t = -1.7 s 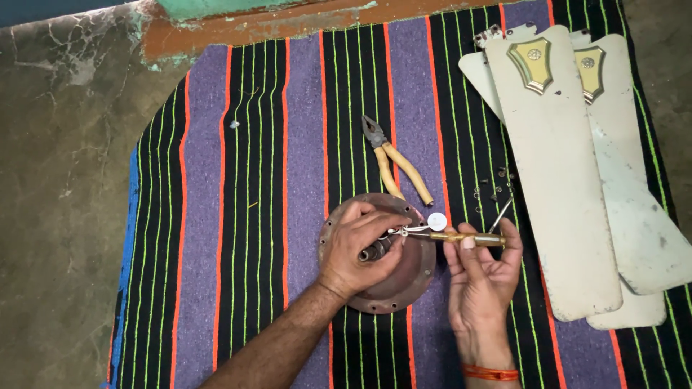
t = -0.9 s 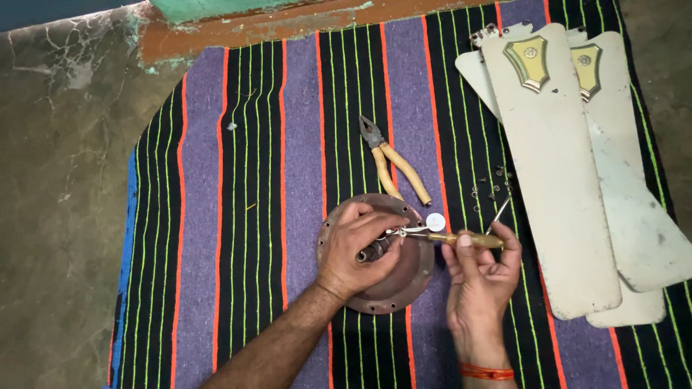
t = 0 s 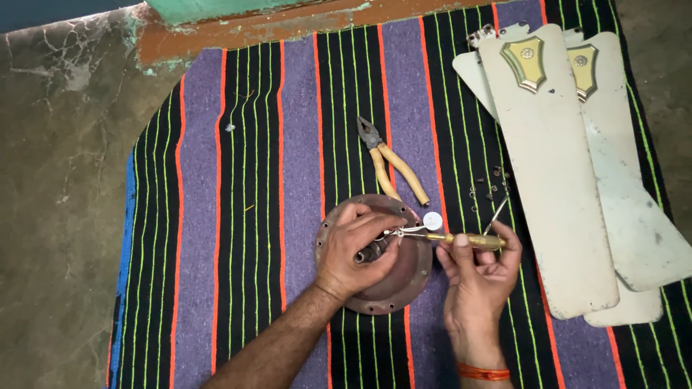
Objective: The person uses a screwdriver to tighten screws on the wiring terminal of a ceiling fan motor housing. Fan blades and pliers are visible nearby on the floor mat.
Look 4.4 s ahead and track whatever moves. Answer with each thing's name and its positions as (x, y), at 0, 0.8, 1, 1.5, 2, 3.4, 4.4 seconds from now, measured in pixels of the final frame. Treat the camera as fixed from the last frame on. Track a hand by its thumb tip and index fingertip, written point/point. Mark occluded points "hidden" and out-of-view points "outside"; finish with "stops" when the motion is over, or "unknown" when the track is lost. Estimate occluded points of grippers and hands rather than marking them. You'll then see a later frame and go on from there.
yellow-handled screwdriver: (465, 240) (468, 244) (468, 245) (457, 243) (429, 236) hidden (482, 243)
right hand: (462, 236)/(493, 220) (452, 244)/(510, 217) (451, 246)/(507, 224) (441, 243)/(486, 218) (420, 238)/(429, 217) (389, 260)/(376, 239) (473, 234)/(510, 221)

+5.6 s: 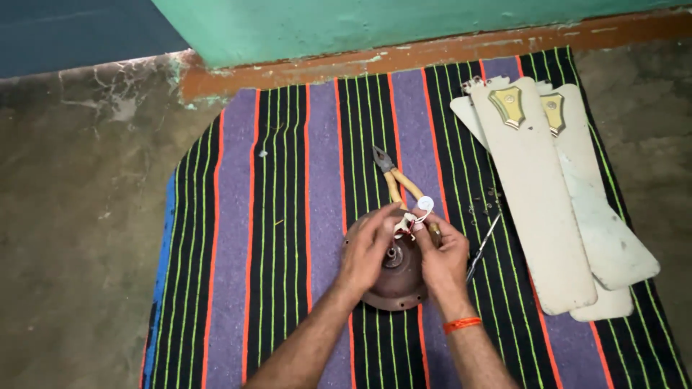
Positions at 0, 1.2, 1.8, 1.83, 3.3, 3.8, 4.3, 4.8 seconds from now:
yellow-handled screwdriver: (434, 230) (428, 234) (448, 244) (451, 242) (449, 218) (442, 210) (430, 214) (427, 217)
white capacitor with wired terminal block: (425, 204) (402, 199) stops
left hand: (395, 218)/(399, 200) (393, 233)/(392, 212) (396, 230)/(391, 212) stops
right hand: (416, 224)/(415, 209) (405, 222)/(405, 209) (453, 233)/(450, 201) (454, 232)/(454, 202) (437, 212)/(464, 204) (432, 206)/(460, 183) (413, 212)/(435, 186) (425, 222)/(437, 183)

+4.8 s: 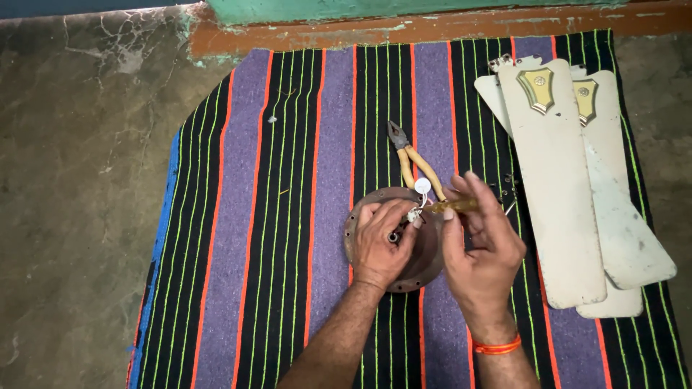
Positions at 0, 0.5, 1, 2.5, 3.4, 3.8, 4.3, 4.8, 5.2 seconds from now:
yellow-handled screwdriver: (452, 206) (454, 202) (453, 200) (459, 198) (472, 202) (471, 200) (468, 197) (469, 197) (463, 196)
right hand: (449, 211)/(468, 171) (451, 207)/(472, 170) (450, 207)/(473, 171) (453, 202)/(478, 172) (467, 202)/(498, 177) (466, 201)/(495, 172) (468, 199)/(494, 166) (466, 200)/(492, 165) (461, 199)/(484, 167)

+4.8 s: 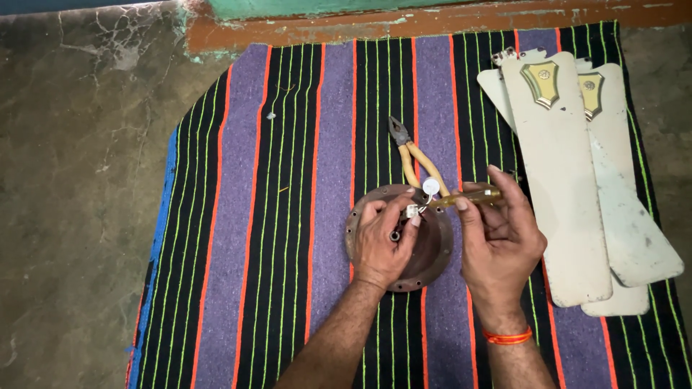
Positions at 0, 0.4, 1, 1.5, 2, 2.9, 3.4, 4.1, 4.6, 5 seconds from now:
yellow-handled screwdriver: (467, 198) (461, 197) (448, 196) (444, 197) (450, 196) (444, 196) (440, 197) stops
right hand: (464, 200)/(490, 166) (459, 200)/(482, 167) (433, 199)/(451, 167) (439, 205)/(453, 160) (444, 205)/(461, 163) (443, 206)/(464, 163) (446, 206)/(453, 172) (435, 201)/(448, 174) stops

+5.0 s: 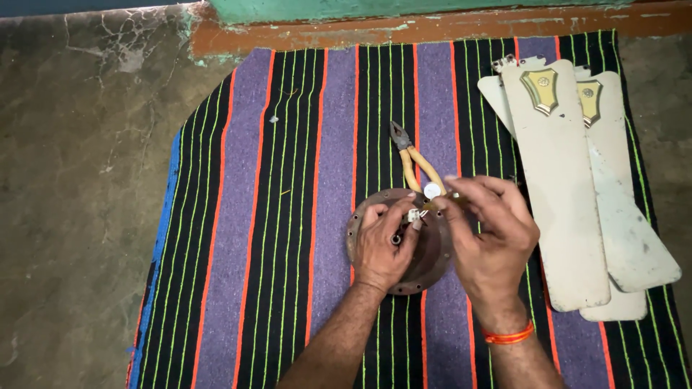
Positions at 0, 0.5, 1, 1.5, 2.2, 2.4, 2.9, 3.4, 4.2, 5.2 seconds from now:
yellow-handled screwdriver: (443, 200) (389, 262) (412, 282) (474, 208) (471, 202) (471, 203) (448, 205) (446, 200) (454, 203) (453, 199)
right hand: (442, 200)/(451, 170) (425, 241)/(422, 203) (420, 269)/(415, 260) (455, 208)/(498, 184) (452, 204)/(492, 179) (453, 205)/(493, 180) (438, 208)/(458, 183) (441, 210)/(455, 177) (442, 206)/(458, 173) (446, 209)/(465, 175)

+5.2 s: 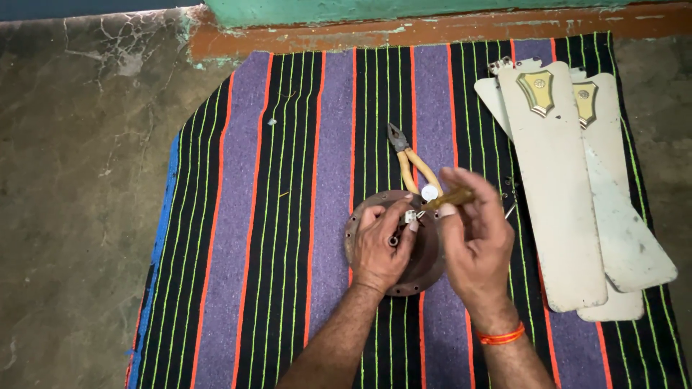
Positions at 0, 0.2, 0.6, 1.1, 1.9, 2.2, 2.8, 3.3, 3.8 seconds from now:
yellow-handled screwdriver: (449, 200) (452, 198) (468, 196) (442, 232) (442, 238) (436, 246) (483, 202) (453, 204) (456, 209)
white capacitor with wired terminal block: (429, 192) (429, 192) (430, 192) (428, 189) (444, 204) (440, 202) (440, 200) (432, 194) (439, 195)
left hand: (415, 222)/(409, 199) (415, 223)/(411, 199) (415, 221)/(412, 198) (411, 223)/(406, 204) (410, 223)/(409, 204) (409, 221)/(408, 205) (408, 221)/(406, 208) stops
right hand: (442, 209)/(460, 176) (444, 202)/(462, 168) (469, 197)/(502, 158) (420, 228)/(416, 214) (420, 224)/(424, 216) (418, 233)/(418, 215) (482, 193)/(500, 171) (442, 200)/(461, 182) (441, 206)/(465, 194)

